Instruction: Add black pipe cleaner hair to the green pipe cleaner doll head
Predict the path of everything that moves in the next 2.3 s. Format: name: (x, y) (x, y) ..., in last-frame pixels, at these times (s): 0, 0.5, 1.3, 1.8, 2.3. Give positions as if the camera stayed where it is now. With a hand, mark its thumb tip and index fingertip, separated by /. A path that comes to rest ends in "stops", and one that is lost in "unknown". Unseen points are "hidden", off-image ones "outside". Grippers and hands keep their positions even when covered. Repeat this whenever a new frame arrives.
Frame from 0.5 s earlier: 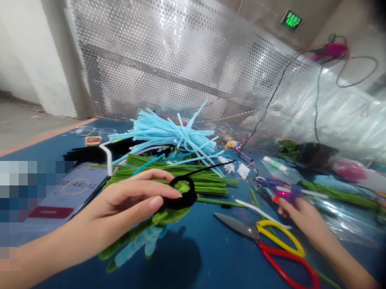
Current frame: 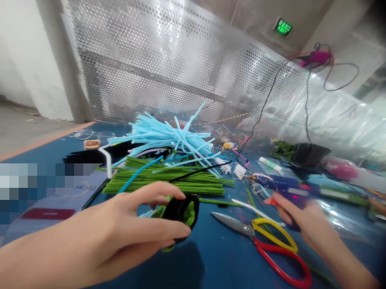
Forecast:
green pipe cleaner doll: (180, 215) (183, 235) (180, 239) (184, 266) (174, 231)
black pipe cleaner: (180, 210) (197, 238) (190, 239) (193, 260) (181, 251)
blue hot glue gun: (291, 194) (252, 196) (246, 202) (240, 230) (244, 207)
left hand: (162, 235)/(188, 231) (170, 259)/(201, 241) (171, 245)/(182, 228) (168, 269)/(187, 258) (165, 230)/(175, 223)
right hand: (270, 191)/(296, 220) (227, 204)/(227, 202) (228, 213)/(228, 214) (209, 255)/(210, 255) (224, 219)/(226, 222)

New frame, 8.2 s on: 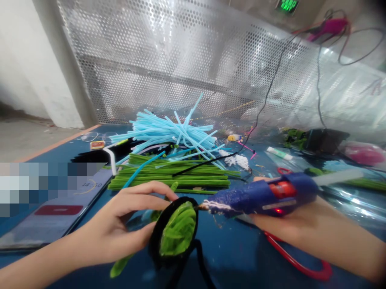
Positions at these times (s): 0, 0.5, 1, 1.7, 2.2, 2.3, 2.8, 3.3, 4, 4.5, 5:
green pipe cleaner doll: (171, 229) (169, 218) (170, 207) (174, 224) (175, 225) (175, 225) (174, 220) (174, 219) (171, 206) (170, 211) (170, 214)
black pipe cleaner: (172, 255) (170, 246) (177, 228) (179, 249) (181, 247) (180, 248) (178, 245) (180, 249) (192, 220) (192, 212) (194, 209)
blue hot glue gun: (263, 210) hidden hidden (279, 191) (261, 199) stops
left hand: (158, 218)/(176, 214) (155, 211)/(171, 204) (161, 207)/(171, 201) (162, 217)/(177, 218) (166, 218)/(178, 219) (166, 218)/(178, 218) (167, 216)/(176, 214) (166, 215)/(175, 212) (162, 209)/(171, 205) (163, 211)/(170, 210) (163, 211)/(170, 212)

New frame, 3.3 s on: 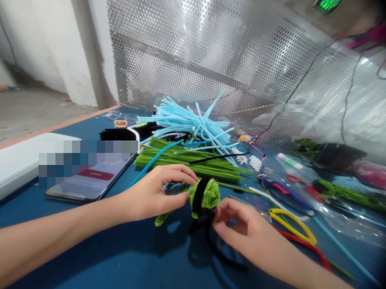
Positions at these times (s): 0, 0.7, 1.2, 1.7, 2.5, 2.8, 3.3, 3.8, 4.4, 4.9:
green pipe cleaner doll: (199, 197) (197, 186) (197, 189) (197, 192) (197, 192) (197, 192) (198, 195) (198, 194) (196, 202) (195, 202)
black pipe cleaner: (205, 222) (222, 199) (224, 191) (226, 189) (224, 197) (223, 200) (220, 201) (219, 202) (218, 203) (213, 199)
left hand: (193, 192)/(200, 192) (189, 186)/(197, 185) (191, 189)/(198, 188) (191, 189)/(197, 190) (192, 190)/(196, 191) (192, 192)/(196, 192) (190, 198)/(197, 195) (192, 196)/(198, 194) (192, 204)/(200, 203) (192, 201)/(202, 203)
right hand: (212, 222)/(214, 224) (238, 205)/(238, 201) (245, 187)/(235, 184) (241, 187)/(232, 190) (238, 182)/(241, 177) (235, 179)/(235, 174) (228, 177)/(227, 171) (225, 179)/(220, 174) (228, 190)/(223, 181) (221, 205)/(216, 179)

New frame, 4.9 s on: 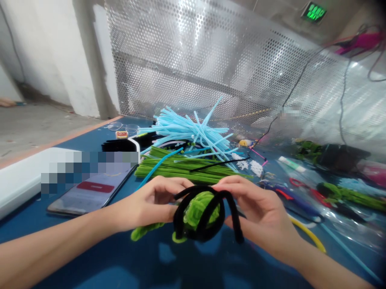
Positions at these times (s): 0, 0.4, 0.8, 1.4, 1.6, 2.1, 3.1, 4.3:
green pipe cleaner doll: (194, 214) (190, 208) (187, 202) (178, 205) (177, 207) (179, 207) (186, 206) (217, 202)
black pipe cleaner: (212, 210) (204, 198) (195, 190) (184, 191) (183, 196) (187, 195) (188, 202) (225, 207)
left hand: (191, 213)/(201, 214) (188, 213)/(199, 212) (185, 207)/(192, 203) (175, 184)/(187, 200) (170, 178)/(185, 202) (176, 181)/(183, 198) (186, 205)/(189, 209) (206, 186)/(214, 184)
right hand: (221, 217)/(215, 190) (219, 214)/(215, 187) (213, 203)/(210, 177) (213, 211)/(211, 176) (213, 214)/(210, 187) (212, 213)/(213, 200) (207, 207)/(202, 188) (213, 200)/(209, 185)

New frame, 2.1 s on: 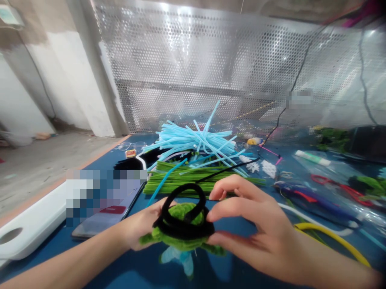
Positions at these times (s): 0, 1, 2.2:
green pipe cleaner doll: (183, 227) (186, 229) (219, 220)
black pipe cleaner: (187, 217) (188, 225) (226, 228)
left hand: (177, 200)/(187, 216) (184, 230)/(192, 230) (202, 207)/(212, 204)
right hand: (212, 238)/(210, 223) (208, 229)/(200, 209) (215, 219)/(210, 202)

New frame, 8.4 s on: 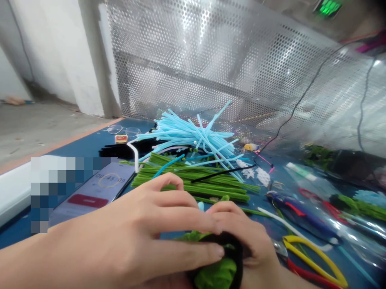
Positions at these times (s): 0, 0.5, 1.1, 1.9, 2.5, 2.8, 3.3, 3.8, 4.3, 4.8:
green pipe cleaner doll: (214, 265) (218, 266) (215, 266) (210, 264) (211, 263) (211, 264) (210, 265) (211, 233) (213, 217) (213, 221)
black pipe cleaner: (229, 247) (226, 249) (231, 252) (225, 266) (222, 261) (220, 249) (219, 247) (209, 244) (210, 223) (215, 226)
right hand: (207, 253)/(203, 239) (209, 264)/(200, 239) (208, 255)/(204, 241) (207, 268)/(207, 244) (210, 250)/(203, 234) (210, 255)/(207, 235) (213, 246)/(206, 237) (229, 223)/(214, 220) (233, 213)/(221, 203) (230, 221)/(218, 210)

